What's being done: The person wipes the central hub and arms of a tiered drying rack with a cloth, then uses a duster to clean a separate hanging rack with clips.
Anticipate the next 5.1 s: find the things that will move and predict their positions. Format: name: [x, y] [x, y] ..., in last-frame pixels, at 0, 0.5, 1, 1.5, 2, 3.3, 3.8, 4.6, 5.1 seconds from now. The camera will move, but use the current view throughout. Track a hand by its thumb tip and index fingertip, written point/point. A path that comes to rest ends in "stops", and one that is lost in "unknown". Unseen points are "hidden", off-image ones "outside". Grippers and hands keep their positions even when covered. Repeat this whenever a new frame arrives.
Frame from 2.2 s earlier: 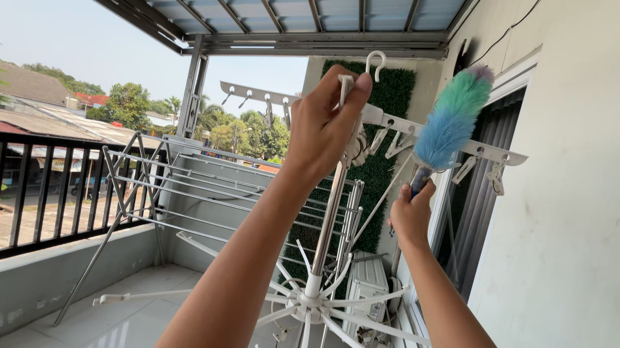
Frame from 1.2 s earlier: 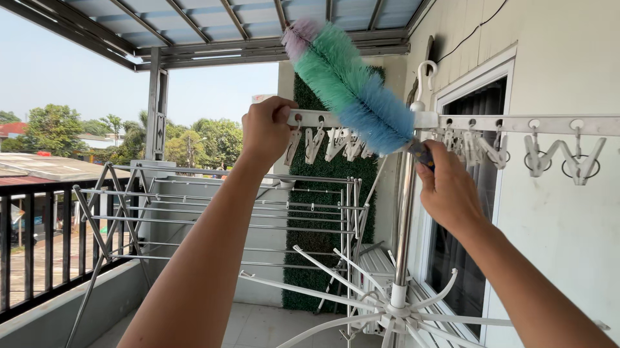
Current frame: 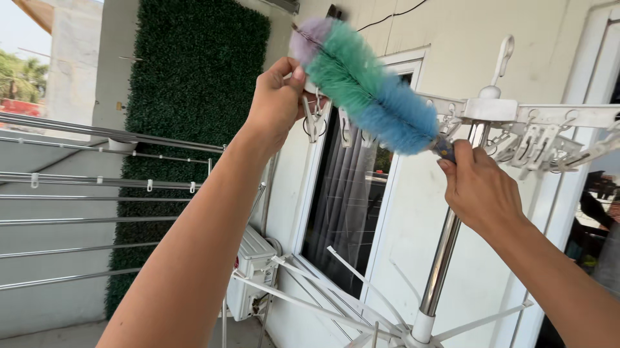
multicolored feather duster: [390, 111] [376, 116] [388, 121] [409, 127] [365, 114] [376, 113] [400, 124] [425, 132] outside
white four-arm clip hanger: [489, 109] [463, 114] [450, 112] [455, 110] [459, 111] [450, 108] [453, 109] [465, 117] [461, 106]
left hand: [300, 74]/[312, 71] [288, 81]/[301, 84] [283, 89]/[298, 90] [277, 90]/[292, 93] [281, 89]/[294, 92] [278, 91]/[291, 94] [279, 92]/[291, 94] [285, 84]/[297, 87] outside
right hand: [449, 165]/[465, 160] [390, 194]/[407, 200] [370, 193]/[383, 203] [396, 193]/[409, 203] [346, 184]/[357, 195] [343, 164]/[349, 188] [360, 165]/[359, 188] [411, 178]/[408, 201] outside

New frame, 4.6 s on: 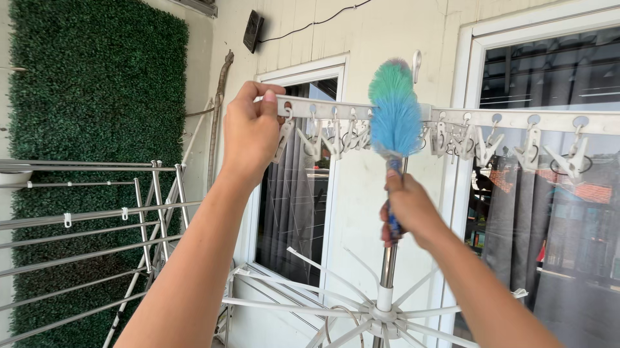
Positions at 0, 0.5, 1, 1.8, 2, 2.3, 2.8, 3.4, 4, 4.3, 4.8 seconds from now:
multicolored feather duster: [395, 129] [609, 81] outside [432, 132] [440, 130] [596, 151] [571, 160] [500, 139] [507, 164] [444, 197] [342, 219]
white four-arm clip hanger: [422, 113] [432, 105] [462, 104] [434, 105] [438, 109] [437, 104] [446, 117] [448, 111] [442, 116] [443, 110] [420, 110]
left hand: [272, 92]/[283, 94] outside/[606, 68] outside [430, 162]/[411, 135] [446, 167]/[428, 136] [595, 228]/[564, 163] [571, 226]/[535, 170] [517, 191]/[487, 150] [499, 225]/[481, 173] [423, 244]/[419, 195] [369, 254]/[362, 232]
right hand: [389, 169]/[387, 190] outside/[598, 170] outside [595, 118]/[584, 118] [608, 119]/[594, 118] outside outside outside outside outside [458, 154]/[443, 149]

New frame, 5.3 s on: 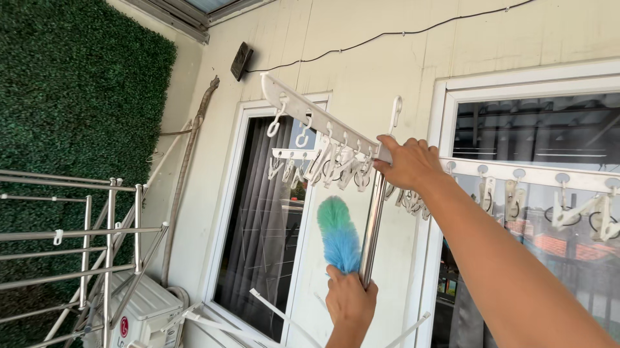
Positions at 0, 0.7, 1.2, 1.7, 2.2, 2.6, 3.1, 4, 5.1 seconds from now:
multicolored feather duster: [342, 249] [344, 243] [345, 241] [344, 241] [343, 241] [342, 243] [341, 248] [296, 281] outside
white four-arm clip hanger: [386, 153] [379, 151] [385, 129] [383, 145] [379, 149] [383, 150] [375, 124] [444, 125] outside
left hand: [373, 284]/[358, 289] [365, 285]/[353, 290] [365, 284]/[354, 289] [362, 283]/[353, 289] [362, 285]/[353, 290] [360, 286]/[351, 291] [354, 295]/[344, 296] [342, 309]/[308, 307] outside
right hand: [377, 166]/[382, 139] [378, 162]/[376, 139] [384, 133]/[392, 114] [377, 156]/[377, 136] [378, 154]/[376, 133] [378, 112]/[376, 125] [394, 80]/[395, 89] [465, 59]/[458, 85] [175, 220]/[177, 239]

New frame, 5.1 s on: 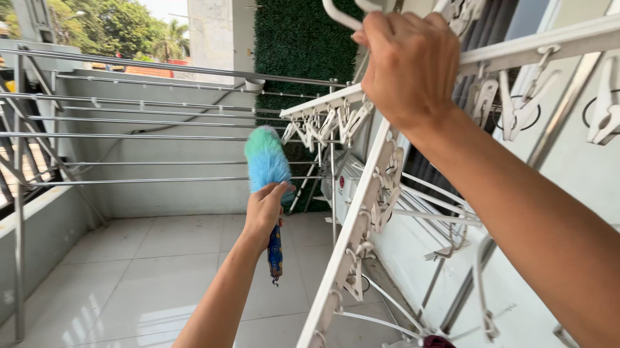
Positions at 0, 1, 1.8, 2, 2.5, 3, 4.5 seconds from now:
multicolored feather duster: [269, 179] [163, 213] [203, 242] [206, 239] [217, 227] [206, 237] [224, 244]
white four-arm clip hanger: [407, 82] [166, 263] [218, 274] [221, 276] [219, 274] [214, 271] [184, 310]
left hand: [283, 186]/[292, 190] [193, 283]/[169, 265] [219, 305]/[194, 292] [221, 305]/[198, 292] [227, 297]/[203, 284] [216, 304]/[192, 286] [194, 282]/[197, 268]
right hand: [369, 23]/[369, 37] [156, 250]/[145, 250] [225, 240]/[200, 231] [219, 232]/[199, 219] [198, 251]/[214, 252] [198, 231]/[206, 232] [244, 241]/[243, 240]

